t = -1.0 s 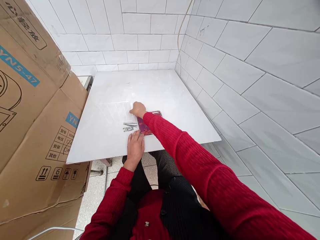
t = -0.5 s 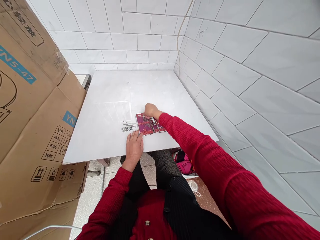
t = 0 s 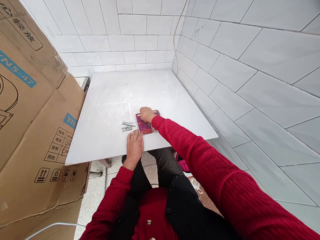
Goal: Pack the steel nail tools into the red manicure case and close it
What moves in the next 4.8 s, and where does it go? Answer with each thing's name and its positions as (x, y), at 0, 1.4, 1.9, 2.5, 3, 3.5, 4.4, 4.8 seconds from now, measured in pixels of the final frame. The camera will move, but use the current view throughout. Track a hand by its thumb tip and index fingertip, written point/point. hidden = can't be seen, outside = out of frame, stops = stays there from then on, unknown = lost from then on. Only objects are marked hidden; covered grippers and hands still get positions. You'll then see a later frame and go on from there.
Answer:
slim steel nail tool: hidden hidden hidden (141, 116) (141, 114) (128, 121) stops

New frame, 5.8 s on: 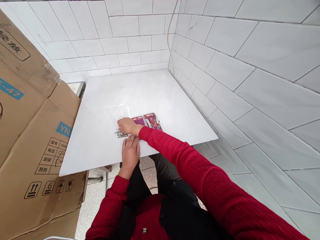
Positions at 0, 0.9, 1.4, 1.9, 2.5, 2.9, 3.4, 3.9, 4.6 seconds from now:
small steel nail clipper: hidden (153, 113) (161, 112) stops
angled steel nail tool: hidden hidden hidden (157, 113) (155, 105) (170, 114) (173, 111) stops
large steel nail clipper: (149, 123) (149, 123) (149, 123) (149, 123) (149, 123) (149, 123) (149, 123) (163, 124) hidden
right hand: (118, 128)/(119, 125) (153, 114)/(152, 115) (165, 113)/(161, 112) (154, 115)/(155, 113) (160, 101)/(159, 103) (169, 111)/(169, 112) (147, 126)/(152, 127) (164, 127)/(167, 129) (157, 117)/(158, 119)

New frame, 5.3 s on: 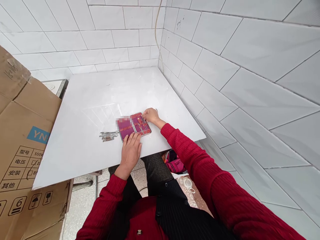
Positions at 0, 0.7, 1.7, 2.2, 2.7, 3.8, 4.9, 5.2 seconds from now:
small steel scissors: (141, 125) (141, 125) (143, 128) (147, 135) (155, 128) (154, 131) stops
steel cuticle nipper: (144, 119) (151, 115) (153, 119) stops
left hand: (140, 144)/(142, 135) (143, 143)/(145, 137) (133, 144)/(136, 139) (133, 143)/(135, 139) (133, 143)/(135, 139) (133, 144)/(135, 139) (128, 147)/(130, 140) (122, 150)/(125, 144)
right hand: (142, 116)/(143, 118) (150, 114)/(151, 116) (148, 133)/(146, 132) (154, 136)/(154, 139) (159, 127)/(158, 129) (141, 122)/(141, 122) (157, 117)/(157, 118) (157, 117)/(157, 119)

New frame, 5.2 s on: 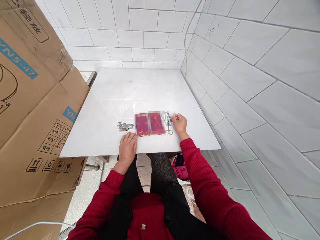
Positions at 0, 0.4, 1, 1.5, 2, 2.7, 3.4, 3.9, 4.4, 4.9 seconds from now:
flat steel nail file: (126, 126) (126, 126) (123, 126) (123, 124) (123, 124) (122, 123) (123, 122) (122, 122) (136, 113) (136, 115)
right hand: (173, 117)/(172, 119) (174, 115)/(173, 117) (128, 129)/(125, 130) (127, 126)/(127, 127) (127, 126)/(128, 129) (128, 123)/(127, 125) (126, 121)/(127, 124) (124, 124)/(124, 124) (137, 116)/(134, 112) (138, 117)/(136, 113)

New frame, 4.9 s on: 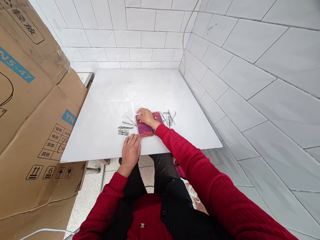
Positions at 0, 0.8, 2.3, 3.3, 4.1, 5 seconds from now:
right hand: (138, 118)/(136, 114) (138, 117)/(136, 115) (140, 118)/(137, 120) (130, 128)/(130, 132) (131, 124)/(130, 127) (136, 120)/(134, 124)

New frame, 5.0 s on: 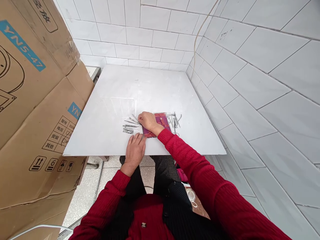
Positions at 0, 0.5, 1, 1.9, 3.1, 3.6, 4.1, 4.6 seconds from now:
thin steel cuticle pusher: (136, 119) (134, 120) (134, 121) (134, 119) (142, 120) (143, 116) (142, 118) (142, 120)
right hand: (142, 119)/(140, 122) (138, 120)/(138, 122) (138, 120)/(138, 121) (137, 119)/(136, 120) (141, 119)/(143, 116) (144, 118)/(142, 111) (144, 118)/(141, 113) (148, 115)/(142, 116)

